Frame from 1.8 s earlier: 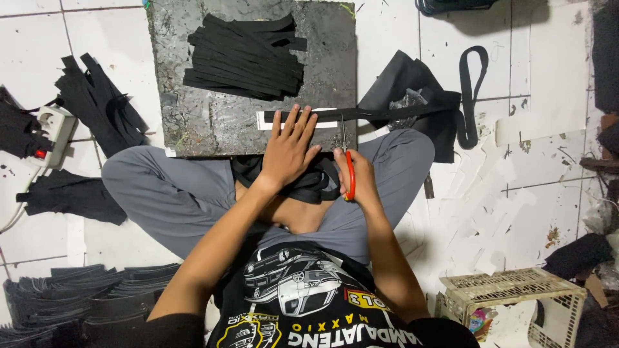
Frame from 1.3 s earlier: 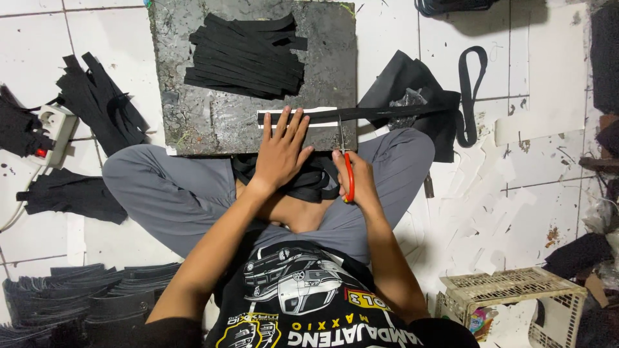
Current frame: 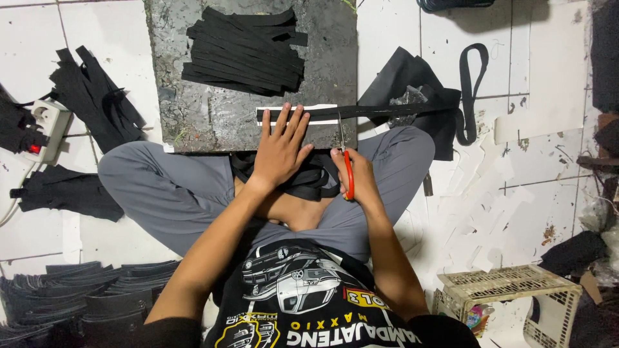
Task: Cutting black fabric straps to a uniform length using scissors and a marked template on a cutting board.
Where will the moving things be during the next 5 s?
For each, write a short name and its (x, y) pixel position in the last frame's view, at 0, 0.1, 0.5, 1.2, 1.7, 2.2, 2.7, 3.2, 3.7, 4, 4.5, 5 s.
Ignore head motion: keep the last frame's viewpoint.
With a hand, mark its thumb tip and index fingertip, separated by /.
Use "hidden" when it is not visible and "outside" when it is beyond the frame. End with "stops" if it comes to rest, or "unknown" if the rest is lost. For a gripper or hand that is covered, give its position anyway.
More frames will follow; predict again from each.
orange-handled scissors: (346, 162) (347, 161) (337, 164) (301, 151) (301, 152) (336, 170) (343, 160) stops
long black strap: (373, 111) (374, 111) (369, 108) (352, 113) (364, 118) stops
short black strap piece: hidden hidden hidden hidden (237, 121) (246, 54) hidden hidden hidden hidden hidden hidden
left hand: (313, 143)/(310, 113) (313, 143)/(310, 113) (306, 129)/(299, 100) (279, 106)/(278, 111) (279, 108)/(278, 113) (278, 58)/(272, 57) (325, 139)/(326, 109) (309, 147)/(310, 117) (327, 139)/(324, 106) (325, 143)/(319, 110) (322, 144)/(319, 111) (322, 144)/(325, 115)
right hand: (335, 152)/(336, 164) (335, 151)/(336, 164) (328, 155)/(327, 160) (290, 144)/(292, 157) (292, 141)/(297, 158) (329, 159)/(323, 172) (333, 150)/(333, 164) stops

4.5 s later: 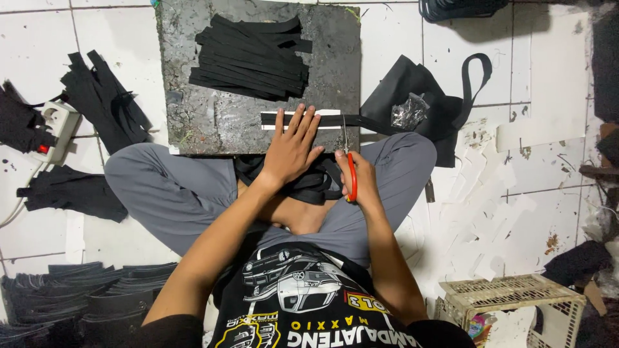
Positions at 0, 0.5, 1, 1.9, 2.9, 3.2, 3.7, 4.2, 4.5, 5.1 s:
orange-handled scissors: (349, 162) (348, 164) (347, 166) (348, 166) (320, 166) (313, 165) (310, 163) (310, 159) (309, 160) (351, 173)
long black strap: (368, 123) (367, 122) (365, 121) (364, 121) (352, 118) (351, 122) (349, 125) (351, 123) (369, 123) (369, 123)
short black strap piece: hidden hidden hidden hidden hidden hidden hidden hidden (251, 127) (252, 52)
left hand: (324, 146)/(321, 114) (324, 146)/(327, 118) (323, 144)/(328, 120) (323, 144)/(328, 119) (299, 112)/(300, 113) (291, 120)/(291, 124) (293, 124)/(292, 127) (292, 123)/(291, 126) (292, 122)/(292, 125) (284, 60)/(276, 60)
right hand: (339, 153)/(339, 169) (337, 152)/(338, 168) (336, 155)/(336, 171) (337, 155)/(338, 172) (311, 162)/(309, 163) (302, 160)/(302, 165) (301, 158)/(301, 170) (301, 154)/(300, 165) (301, 153)/(302, 166) (343, 163)/(338, 177)

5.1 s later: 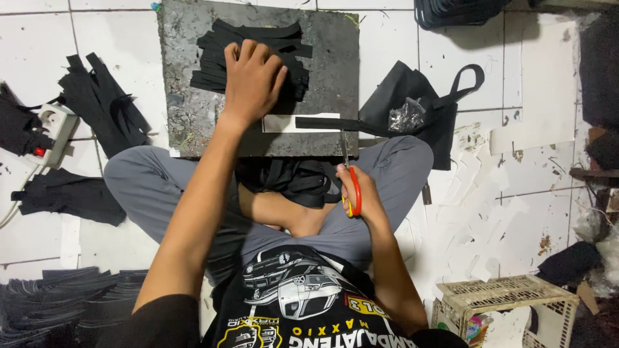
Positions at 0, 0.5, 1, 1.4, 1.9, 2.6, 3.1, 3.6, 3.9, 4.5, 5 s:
orange-handled scissors: (350, 177) (344, 171) (348, 171) (348, 171) (348, 170) (347, 167) (344, 168) (309, 166) (306, 165) (307, 163) (308, 160)
long black strap: (368, 128) (367, 127) (363, 124) (364, 124) (361, 124) (359, 123) (358, 123) (337, 112) stops
left hand: (284, 66)/(276, 65) (325, 152)/(325, 122) (307, 154)/(303, 123) (319, 152)/(313, 118) (320, 152)/(316, 119) (319, 150)/(321, 123) (316, 149)/(318, 120) (286, 113)/(282, 122) (285, 124)/(284, 126) stops
right hand: (342, 166)/(337, 181) (335, 164)/(335, 175) (339, 165)/(338, 172) (338, 166)/(339, 172) (338, 165)/(339, 170) (336, 161)/(337, 170) (335, 162)/(335, 169) (299, 165)/(300, 167) (295, 160)/(296, 166) (296, 160)/(297, 166) (298, 155)/(298, 166)

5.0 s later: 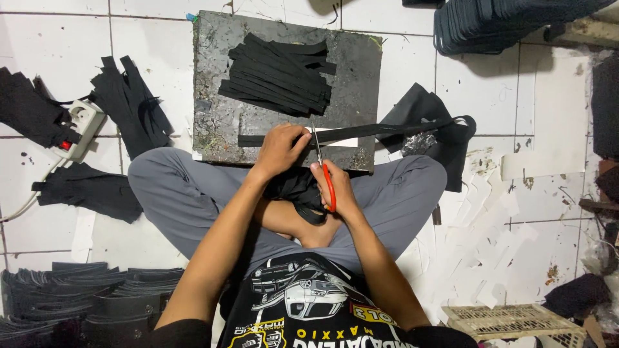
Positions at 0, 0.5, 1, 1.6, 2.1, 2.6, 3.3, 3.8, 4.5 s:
orange-handled scissors: (325, 171) (325, 169) (324, 168) (326, 178) (368, 185) (355, 184) (367, 181) (373, 181) (372, 181)
long black strap: (356, 131) (354, 132) (355, 132) (366, 128) (387, 127) (380, 133) (378, 137) stops
short black strap piece: hidden hidden hidden (266, 142) (289, 65) hidden hidden hidden hidden
left hand: (307, 136)/(305, 138) (307, 138)/(307, 139) (308, 138)/(308, 139) (305, 133)/(305, 137) (319, 82)/(316, 73) (343, 171)/(340, 139) (337, 168)/(336, 139) stops
right hand: (316, 166)/(315, 176) (317, 165)/(315, 174) (316, 162)/(317, 175) (319, 174)/(318, 179) (361, 170)/(353, 184) (346, 173)/(345, 187) (358, 174)/(356, 186) (364, 172)/(362, 187) (363, 174)/(362, 188)

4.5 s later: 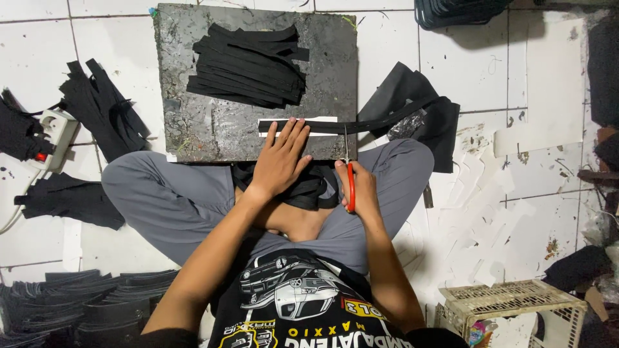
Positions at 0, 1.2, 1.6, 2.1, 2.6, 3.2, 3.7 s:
orange-handled scissors: (349, 171) (345, 168) (343, 168) (329, 172) (306, 173) (304, 164) (304, 165)
long black strap: (352, 128) (350, 125) (350, 125) (343, 120) (327, 120) stops
left hand: (312, 156)/(309, 126) (309, 156)/(308, 127) (308, 156)/(309, 128) (297, 134)/(295, 110) (286, 125)/(284, 130) stops
right hand: (339, 164)/(340, 179) (334, 160)/(336, 175) (333, 162)/(335, 175) (319, 167)/(319, 170) (297, 167)/(298, 171) (295, 159)/(296, 167) (296, 158)/(298, 172)

